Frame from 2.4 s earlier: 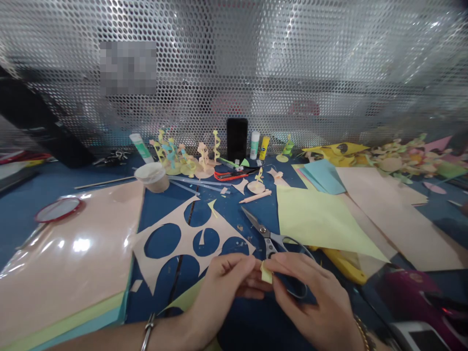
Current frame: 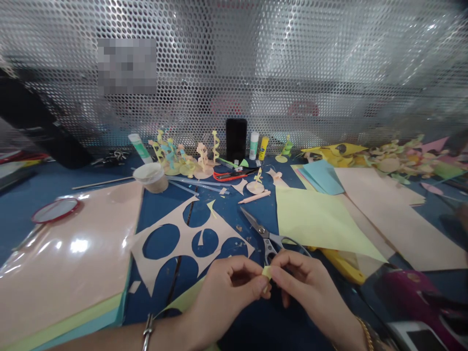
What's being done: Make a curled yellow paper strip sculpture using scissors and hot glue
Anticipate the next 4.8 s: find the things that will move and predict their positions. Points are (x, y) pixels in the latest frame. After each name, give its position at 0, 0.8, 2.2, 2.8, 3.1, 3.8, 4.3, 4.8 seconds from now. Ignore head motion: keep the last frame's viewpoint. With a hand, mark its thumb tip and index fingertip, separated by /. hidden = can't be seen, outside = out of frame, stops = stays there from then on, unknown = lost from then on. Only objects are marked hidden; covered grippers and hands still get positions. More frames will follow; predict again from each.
small yellow paper strip: (266, 272) (269, 274) (270, 282) (264, 275) (266, 272) (255, 254) (263, 269) (265, 269)
left hand: (269, 278)/(268, 286) (269, 278)/(270, 285) (267, 280)/(276, 273) (263, 272)/(262, 279) (263, 268)/(266, 274) (253, 249)/(257, 248) (259, 267)/(266, 263) (263, 269)/(266, 266)
right hand: (263, 274)/(268, 281) (269, 268)/(273, 282) (267, 273)/(274, 287) (267, 269)/(266, 282) (264, 274)/(265, 282) (277, 242)/(272, 223) (268, 274)/(259, 266) (264, 266)/(262, 271)

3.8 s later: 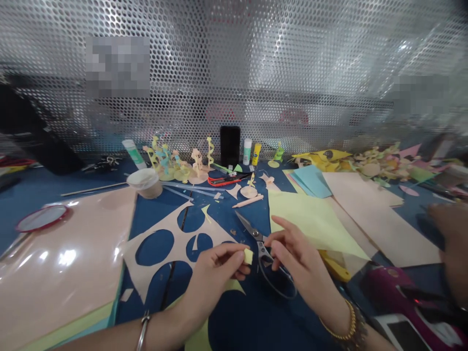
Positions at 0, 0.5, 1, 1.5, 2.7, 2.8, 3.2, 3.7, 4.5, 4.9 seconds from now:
small yellow paper strip: (248, 256) (256, 271) (258, 271) (262, 265) (258, 263) (257, 260) (250, 257) (244, 249) (236, 244) (236, 243)
large metal scissors: (261, 240) (261, 240) (261, 240) (261, 240) (261, 240) (261, 240) (260, 238) (283, 233) (280, 258) (279, 258)
left hand: (246, 252)/(250, 250) (252, 268)/(259, 265) (256, 271)/(259, 267) (259, 272)/(259, 268) (255, 265)/(260, 272) (253, 264)/(257, 271) (248, 259)/(250, 265) (244, 251)/(242, 259) (236, 245)/(235, 253) (235, 248)/(234, 252)
right hand: (269, 244)/(264, 226) (261, 276)/(252, 267) (257, 268)/(255, 273) (257, 267)/(259, 276) (260, 261)/(258, 267) (268, 253)/(264, 257) (279, 259)/(278, 253) (284, 260)/(281, 254) (295, 302)/(289, 270) (298, 302)/(289, 271)

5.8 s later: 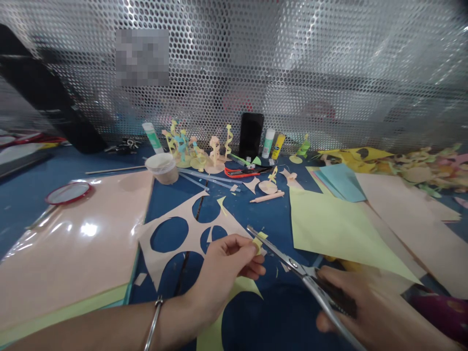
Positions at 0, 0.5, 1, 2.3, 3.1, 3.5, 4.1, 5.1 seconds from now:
small yellow paper strip: (259, 242) (268, 258) (283, 279) (280, 274) (283, 278) stops
large metal scissors: (301, 270) (296, 254) (288, 255) stops
left hand: (259, 243)/(255, 254) (270, 259)/(271, 265) (285, 280)/(285, 286) (287, 284)/(290, 283) (289, 278)/(287, 285) (286, 279)/(286, 281) (282, 279)/(288, 272) (285, 282)/(288, 274)
right hand: (314, 309)/(326, 310) (315, 273)/(316, 266) (308, 276)/(301, 275) (294, 282)/(280, 278) (289, 276)/(283, 283) (288, 278)/(283, 287) (290, 277)/(284, 281) (289, 277)/(296, 284)

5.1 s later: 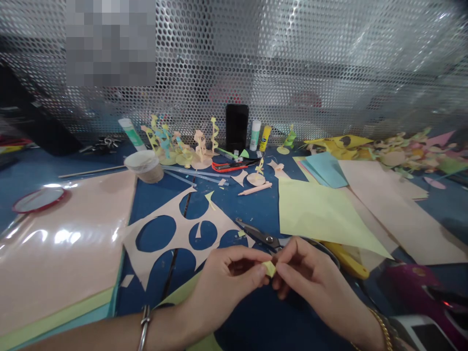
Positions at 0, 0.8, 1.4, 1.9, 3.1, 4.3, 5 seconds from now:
left hand: (270, 269)/(273, 261) (273, 269)/(271, 264) (273, 269)/(269, 259) (274, 269)/(267, 258) (274, 271)/(268, 267) (277, 274)/(272, 273) (278, 276)/(272, 273)
right hand: (273, 263)/(281, 269) (269, 274)/(274, 275) (271, 274)/(276, 276) (271, 271)/(280, 273) (266, 275)/(276, 270) (266, 277)/(275, 275) (274, 274)/(276, 281)

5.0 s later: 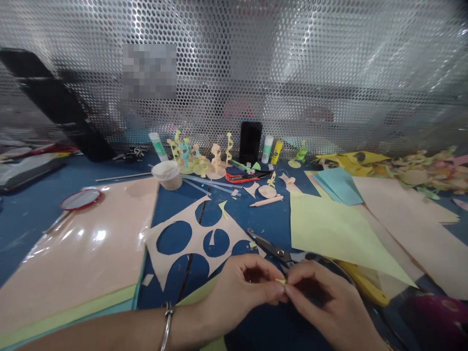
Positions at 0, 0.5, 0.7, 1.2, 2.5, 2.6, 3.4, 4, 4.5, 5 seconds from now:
small yellow paper strip: (282, 282) (283, 282) (282, 280) (281, 276) (279, 272) (279, 272) (280, 274) (279, 277) (280, 275) (282, 279)
left hand: (292, 289)/(285, 285) (290, 287)/(283, 285) (286, 280)/(279, 277) (285, 275)/(281, 271) (283, 273)/(279, 273) (283, 273)/(281, 272) (283, 272)/(280, 272) (281, 267)/(277, 277) (282, 270)/(278, 273) (285, 272)/(281, 280)
right hand: (287, 287)/(289, 295) (285, 283)/(285, 290) (286, 282)/(285, 288) (283, 276)/(285, 278) (280, 277)/(273, 283) (280, 277)/(273, 283) (279, 279)/(276, 291) (281, 277)/(276, 286) (280, 280)/(275, 290) (278, 283)/(279, 292)

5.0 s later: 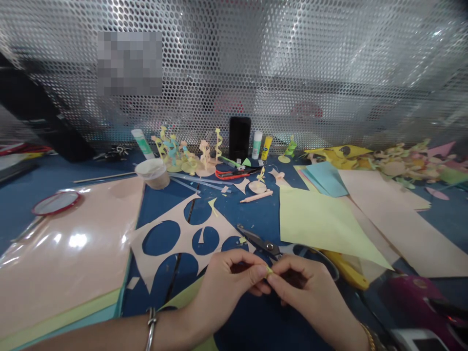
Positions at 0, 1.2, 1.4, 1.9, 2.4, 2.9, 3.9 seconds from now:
left hand: (272, 266)/(268, 273) (267, 259)/(271, 262) (267, 257)/(268, 268) (267, 261)/(268, 267) (268, 263)/(269, 269) (267, 259)/(272, 266) (271, 262)/(269, 275)

